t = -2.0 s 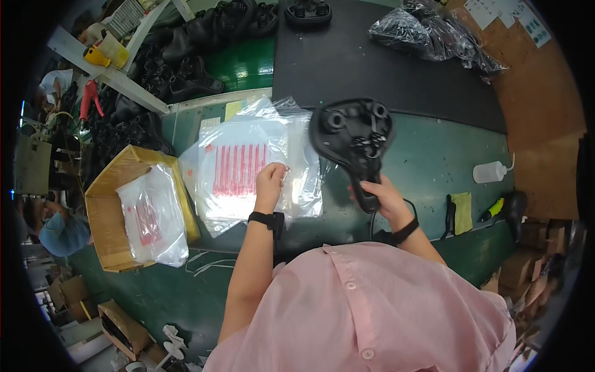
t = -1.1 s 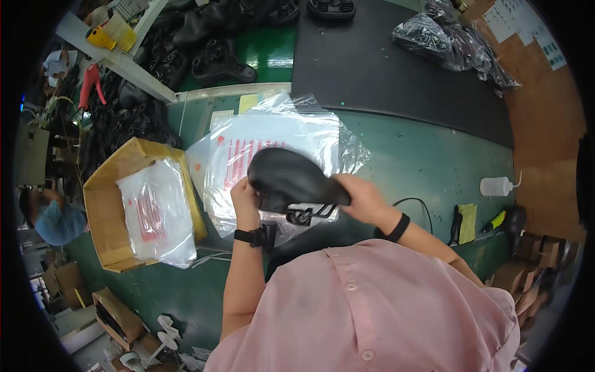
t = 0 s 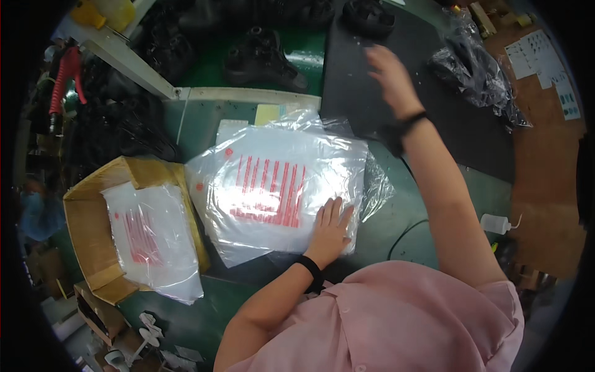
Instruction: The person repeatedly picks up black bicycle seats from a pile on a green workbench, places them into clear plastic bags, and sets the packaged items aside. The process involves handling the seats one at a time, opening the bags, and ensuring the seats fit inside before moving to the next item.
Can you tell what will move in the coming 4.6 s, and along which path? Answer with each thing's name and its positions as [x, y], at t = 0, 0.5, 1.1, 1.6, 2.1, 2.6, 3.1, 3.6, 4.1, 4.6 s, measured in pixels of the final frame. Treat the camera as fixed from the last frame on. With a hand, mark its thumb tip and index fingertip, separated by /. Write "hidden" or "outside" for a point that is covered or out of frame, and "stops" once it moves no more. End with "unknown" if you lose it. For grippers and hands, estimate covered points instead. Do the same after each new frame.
black bicycle seat: [262, 61] [301, 73] [419, 193] [331, 189] [337, 180] [315, 188] [473, 93] [470, 72] stops
black bicycle seat: hidden hidden hidden hidden hidden outside outside outside [387, 127] [412, 166]
clear plastic bag with red print: [284, 191] [281, 189] [285, 191] [280, 197] [283, 207] [314, 187] [470, 97] [472, 74] stops
clear plastic bag with red print: hidden hidden hidden hidden hidden hidden [282, 188] [284, 187] [291, 184] [300, 183]
left hand: [350, 237]/[352, 207] [330, 225]/[326, 211] [324, 198]/[319, 206] [319, 216]/[312, 217] [268, 216]/[271, 225] [294, 244]/[289, 216] [325, 226]/[323, 203] [307, 225]/[307, 217] [301, 213]/[303, 208] [327, 209]/[313, 188]
right hand: [372, 51]/[374, 46] [319, 100]/[326, 84] [413, 207]/[402, 200] [329, 222]/[328, 201] [358, 229]/[370, 195] [340, 238]/[342, 218] [461, 97]/[450, 89] outside [412, 158]/[408, 137] [402, 185]/[384, 179]

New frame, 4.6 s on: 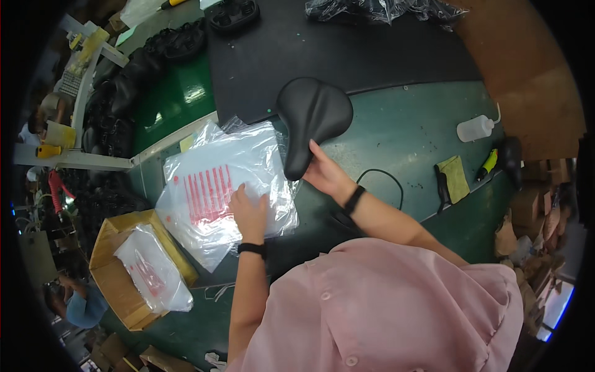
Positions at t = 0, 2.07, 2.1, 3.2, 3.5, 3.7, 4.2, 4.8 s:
black bicycle seat: [311, 119] [256, 157] [263, 153] [317, 70] outside outside stops
black bicycle seat: [133, 73] [133, 73] [133, 73] [133, 73] [133, 73] [135, 72] [138, 66] [141, 64]
clear plastic bag with red print: [223, 186] [219, 196] [223, 197] [319, 89] outside outside stops
left hand: [264, 196]/[243, 184] [207, 218]/[214, 212] [194, 222]/[201, 215] [282, 224]/[278, 195] [252, 212]/[252, 204] [255, 218]/[255, 211] [248, 209]/[251, 205] [255, 217]/[253, 210]
right hand: [312, 141]/[297, 145] [266, 189]/[266, 175] [271, 185]/[271, 170] [293, 93]/[301, 82] [178, 72]/[189, 48] [151, 83]/[154, 59] [191, 57]/[186, 42] [154, 71]/[159, 52]

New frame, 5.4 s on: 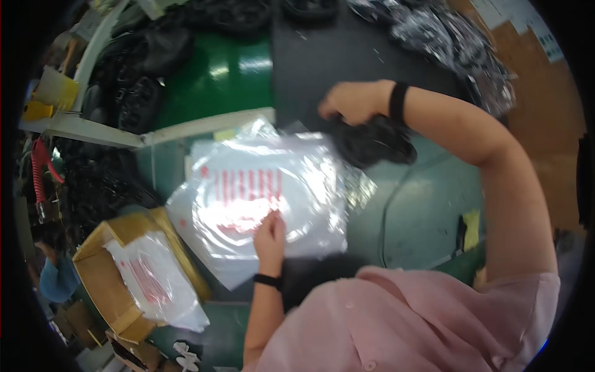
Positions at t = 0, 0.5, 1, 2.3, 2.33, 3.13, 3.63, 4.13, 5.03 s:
black bicycle seat: [370, 139] [363, 142] [378, 163] [297, 209] [299, 207] [478, 94] stops
black bicycle seat: [139, 102] [139, 102] [139, 102] [139, 102] [139, 102] [139, 102] [164, 110] [420, 161] [385, 167]
clear plastic bag with red print: [262, 195] [262, 200] [257, 200] [286, 210] [290, 212] [481, 110] stops
left hand: [278, 222]/[276, 215] [322, 212]/[314, 196] [314, 201]/[313, 203] [327, 272]/[330, 261] [321, 271]/[323, 259] [353, 241]/[352, 212] [346, 244]/[346, 218] [316, 230]/[303, 210] [303, 212]/[299, 211]
right hand: [347, 116]/[326, 115] [392, 179]/[397, 148] [387, 200]/[375, 189] [343, 239]/[339, 218] [343, 239]/[340, 220] [281, 58]/[275, 61] [184, 84]/[191, 81] [413, 132]/[390, 126] [396, 207]/[389, 197]

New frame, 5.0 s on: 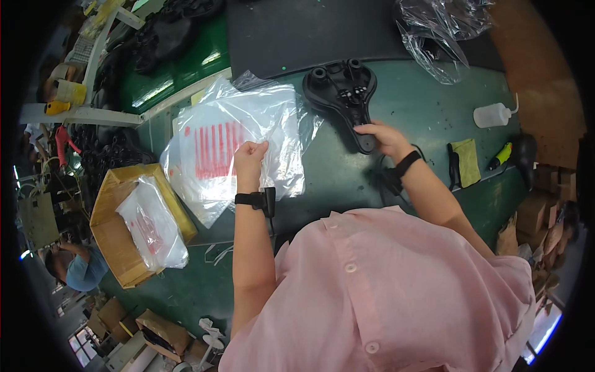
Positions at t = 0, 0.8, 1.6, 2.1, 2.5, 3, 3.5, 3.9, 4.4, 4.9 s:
black bicycle seat: [342, 96] [289, 95] [279, 116] [424, 8] [441, 16] stops
black bicycle seat: [168, 38] [168, 38] [168, 38] [168, 38] [208, 36] [318, 18] [412, 132] [412, 132] [389, 100] [314, 106]
clear plastic bag with red print: [237, 147] [252, 160] [285, 118] [426, 10] [443, 17] stops
clear plastic bag with red print: hidden hidden [225, 144] [225, 144] [228, 135] [228, 142] [239, 149] stops
left hand: [265, 146]/[263, 146] [204, 175]/[211, 172] [332, 202]/[339, 187] [292, 165]/[291, 142] [279, 170]/[278, 152] [300, 160]/[280, 137] [284, 158]/[280, 161] [270, 155]/[272, 159] [263, 151]/[270, 155] [263, 145]/[265, 144]
right hand: [355, 130]/[352, 125] [303, 141]/[306, 112] [291, 150]/[299, 132] outside/[330, 1] [208, 23]/[217, 24] [337, 37]/[334, 14] [401, 74]/[387, 60] [373, 27]/[365, 17] [415, 129]/[415, 105] [342, 154]/[343, 120]

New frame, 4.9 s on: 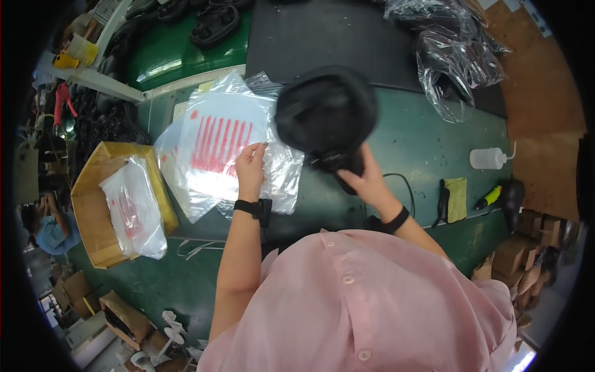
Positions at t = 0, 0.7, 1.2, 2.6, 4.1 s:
black bicycle seat: [327, 121] [265, 131] [455, 53] stops
black bicycle seat: [215, 26] [215, 26] [215, 26] [215, 26] [280, 148]
clear plastic bag with red print: [240, 151] [260, 121] [456, 55] stops
left hand: [262, 149]/[265, 149] [304, 201]/[311, 189] [308, 192]/[305, 161] [278, 163]/[279, 166] [256, 168]/[257, 161]
right hand: [342, 173]/[349, 140] [296, 170]/[295, 160] [386, 25]/[377, 22] [374, 151]/[378, 155] [323, 176]/[310, 151]

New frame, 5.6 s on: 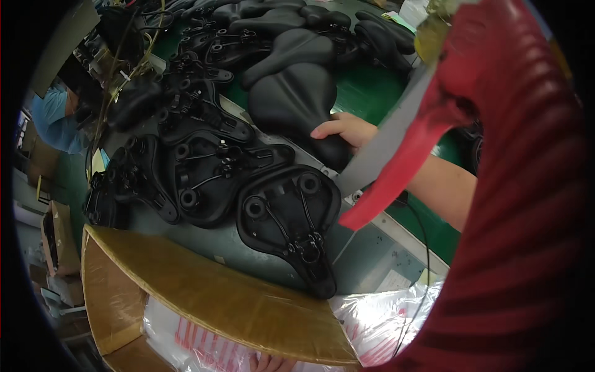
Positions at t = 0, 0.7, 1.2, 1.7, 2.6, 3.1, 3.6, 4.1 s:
black bicycle seat: [296, 104] [453, 175] stops
black bicycle seat: [290, 221] [290, 221] [301, 221] [491, 347] [456, 371] [452, 363] outside [454, 365]
clear plastic bag with red print: hidden [391, 345] [391, 345] [391, 345] [388, 334] [388, 342] [387, 358] [446, 352]
left hand: outside/[294, 349] outside/[300, 340] outside [300, 351]/[298, 331] [406, 367]/[400, 368] [411, 367]/[410, 367] [397, 371]/[396, 369] outside
right hand: [315, 134]/[313, 126] [470, 210]/[471, 200] [327, 268]/[346, 235] [475, 360]/[454, 358] outside/[438, 371] outside/[426, 369] outside outside/[431, 371]

